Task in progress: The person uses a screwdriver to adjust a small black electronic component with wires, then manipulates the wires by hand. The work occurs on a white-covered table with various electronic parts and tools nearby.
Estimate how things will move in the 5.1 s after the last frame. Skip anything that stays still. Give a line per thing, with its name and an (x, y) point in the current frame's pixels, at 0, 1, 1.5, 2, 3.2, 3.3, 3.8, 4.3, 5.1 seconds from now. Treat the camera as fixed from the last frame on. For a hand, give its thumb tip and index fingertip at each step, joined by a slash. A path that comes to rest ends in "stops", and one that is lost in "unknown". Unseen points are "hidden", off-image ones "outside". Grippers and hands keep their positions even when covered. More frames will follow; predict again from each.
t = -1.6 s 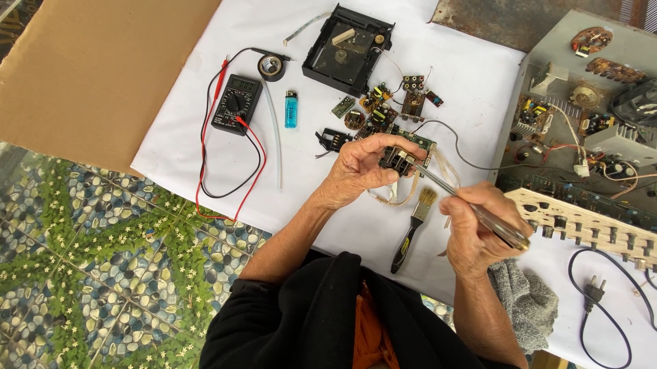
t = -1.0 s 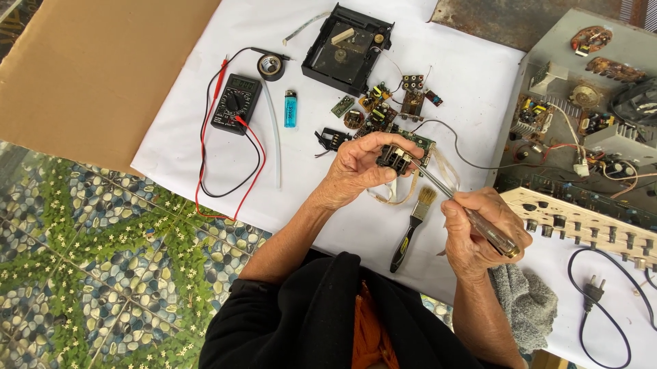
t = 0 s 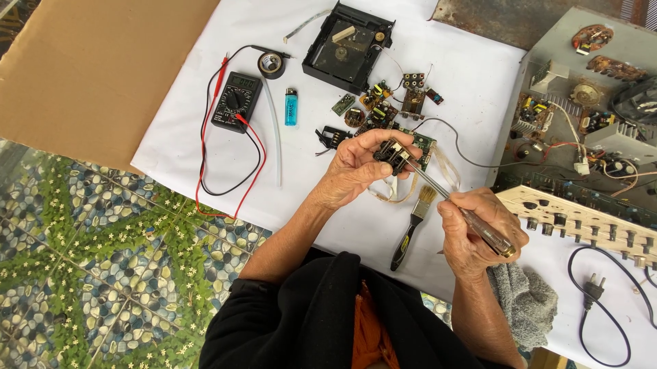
small black jack connector block: (393, 155) (361, 128) (367, 136) (364, 138) (381, 152) stops
clear-handled screwdriver: (462, 209) (461, 225) (456, 228) (456, 240) stops
cream ribbon wire with white plug: (398, 200) (398, 200) (398, 200) (384, 195) (412, 172) (412, 172) (422, 170) (436, 179) (421, 185)
left hand: (393, 168)/(410, 138) (356, 134)/(360, 109) (368, 147)/(369, 120) (363, 153)/(361, 124) (382, 173)/(380, 128) stops
right hand: (441, 196)/(458, 199) (451, 202)/(444, 190) (454, 231)/(441, 229) (390, 183)/(391, 176) (414, 164)/(419, 163) (414, 164)/(418, 163) (415, 159)/(417, 163) (414, 157)/(415, 155) (430, 164)/(439, 171)

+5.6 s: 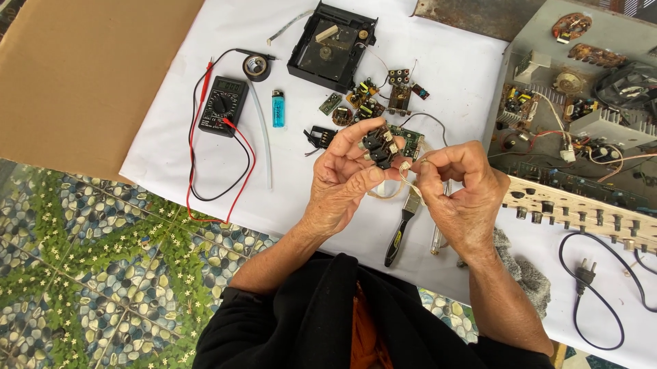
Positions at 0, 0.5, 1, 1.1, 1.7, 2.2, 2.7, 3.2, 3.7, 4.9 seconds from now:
small black jack connector block: (380, 147) (384, 146) (385, 147) (384, 147) (382, 157) (400, 171) stops
cream ribbon wire with white plug: (411, 183) (415, 190) (414, 184) (414, 183) (423, 160) (418, 163) (416, 164) (415, 165) (413, 173) (399, 191)
left hand: (383, 173)/(380, 123) (388, 172)/(385, 121) (390, 174)/(384, 123) (390, 175)/(384, 124) (392, 179)/(381, 123) (412, 199)/(403, 143) (408, 200)/(399, 147) (407, 197)/(396, 147) (401, 188)/(402, 147) (387, 161)/(404, 160)
right hand: (428, 158)/(433, 166) (437, 157)/(445, 160) (432, 167)/(447, 165) (428, 167)/(447, 163) (418, 163)/(436, 164) (415, 162)/(421, 164) (416, 160)/(418, 165) (424, 159)/(410, 163) (419, 165)/(413, 162) (420, 167)/(411, 164)

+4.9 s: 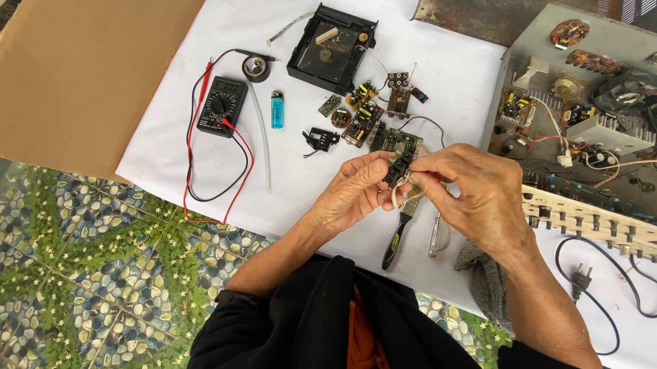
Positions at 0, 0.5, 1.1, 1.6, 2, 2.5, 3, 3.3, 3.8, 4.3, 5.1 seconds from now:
small black jack connector block: (397, 171) (392, 169) (394, 178) (396, 180) (393, 182) (393, 182) stops
cream ribbon wire with white plug: (397, 192) (391, 192) (395, 200) (403, 206) (399, 208) (396, 208) (394, 210) (392, 208) (393, 209) (399, 215) (393, 216)
left hand: (385, 162)/(402, 161) (379, 150)/(399, 165) (382, 158)/(399, 170) (385, 167)/(400, 175) (384, 167)/(396, 174) (383, 172)/(395, 173) (384, 172)/(397, 174) (383, 170)/(395, 174) (381, 171)/(394, 175) (382, 176)/(393, 176) (380, 178)/(394, 180)
right hand: (419, 169)/(410, 165) (413, 164)/(411, 167) (411, 172)/(410, 175) (412, 176)/(411, 179) (411, 178)/(411, 180) (406, 177)/(408, 180) (405, 182)/(405, 178) (409, 181)/(410, 184) stops

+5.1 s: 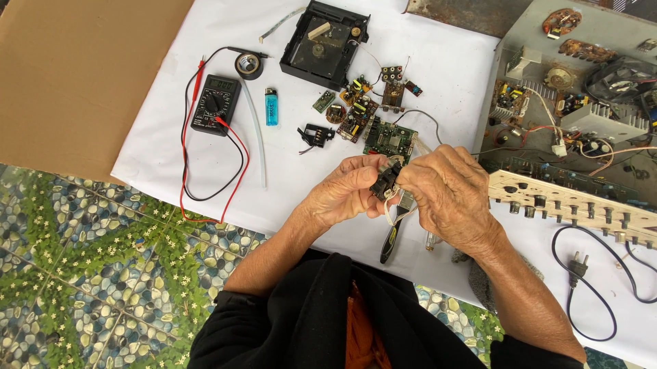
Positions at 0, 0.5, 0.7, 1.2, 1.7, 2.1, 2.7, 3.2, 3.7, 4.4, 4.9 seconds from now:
small black jack connector block: (386, 180) (390, 166) (398, 148) (409, 122) (403, 117) (403, 124) (406, 120) (405, 128) (406, 131) (411, 143) (412, 152)
cream ribbon wire with white plug: (388, 209) (387, 192) (395, 175) (401, 151) (398, 146) (392, 150) (408, 146) (413, 154) (428, 162) (424, 175) (416, 185)
left hand: (375, 172)/(389, 173) (381, 154)/(393, 162) (390, 134)/(402, 143) (398, 112)/(405, 123) (390, 100)/(402, 121) (392, 103)/(406, 126) (396, 127)/(406, 131) (401, 143)/(411, 121) (401, 153)/(409, 113) (404, 163)/(416, 122) (403, 172)/(421, 130)
right hand: (400, 176)/(401, 178) (405, 165)/(406, 167) (412, 148)/(413, 150) (424, 123)/(420, 125) (406, 128)/(416, 118) (415, 131)/(416, 128) (415, 128)/(423, 121) (418, 133)/(421, 131) (422, 137)/(421, 139) (426, 152)/(427, 148) (421, 159)/(421, 161)

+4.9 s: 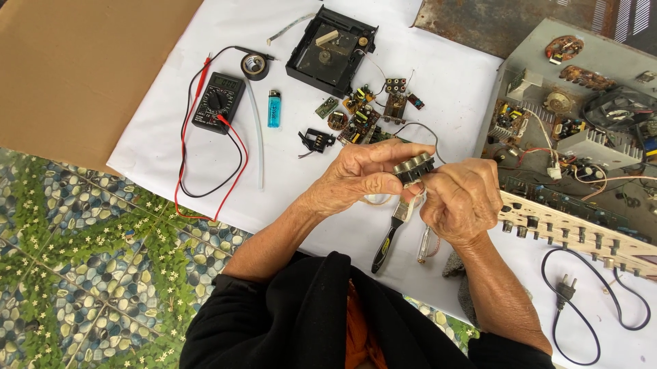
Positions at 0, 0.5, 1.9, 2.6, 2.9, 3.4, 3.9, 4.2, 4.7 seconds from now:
small black jack connector block: (415, 168) (416, 168) (408, 160) (405, 165) (402, 161) (401, 159) (384, 147) stops
cream ribbon wire with white plug: (416, 201) (414, 201) (412, 194) (400, 198) (396, 194) (398, 189) (417, 188) (410, 191) (403, 163)
left hand: (404, 187)/(425, 147) (406, 187)/(426, 150) (395, 175)/(413, 147) (393, 176)/(416, 147) (389, 170)/(413, 148) (390, 171)/(410, 147) (365, 152)/(397, 137) (365, 155)/(392, 136) (379, 165)/(384, 128)
right hand: (422, 175)/(422, 177) (425, 173)/(428, 177) (421, 170)/(421, 172) (413, 173)/(415, 176) (417, 173)/(412, 174) (413, 171)/(413, 170) (419, 168)/(419, 166) (414, 169)/(409, 164) (402, 171)/(407, 146)

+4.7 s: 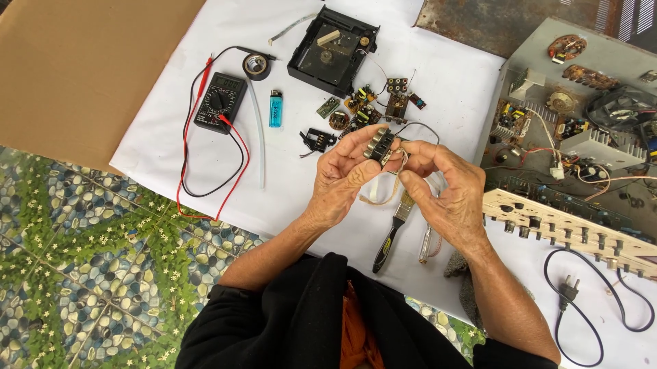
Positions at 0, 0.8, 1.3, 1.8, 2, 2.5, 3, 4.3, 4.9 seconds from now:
small black jack connector block: (379, 146) (364, 145) (370, 156) (371, 157) (370, 155) (367, 150) (373, 155) (373, 160) (379, 145)
cream ribbon wire with white plug: (402, 163) (407, 165) (412, 167) (414, 175) (414, 174) (425, 176) (421, 184) (421, 165) (417, 134)
left hand: (378, 165)/(383, 128) (356, 159)/(370, 125) (370, 177)/(373, 127) (360, 169)/(388, 134) (359, 166)/(389, 134) (355, 166)/(382, 130) (360, 169)/(386, 133) (375, 180)/(375, 135) (386, 167)/(376, 118)
right hand: (401, 171)/(405, 146) (415, 160)/(413, 149) (421, 164)/(418, 153) (419, 182)/(424, 161) (419, 183)/(425, 161) (433, 182)/(438, 157) (424, 187)/(430, 164) (428, 163)/(432, 148) (401, 153)/(400, 144)

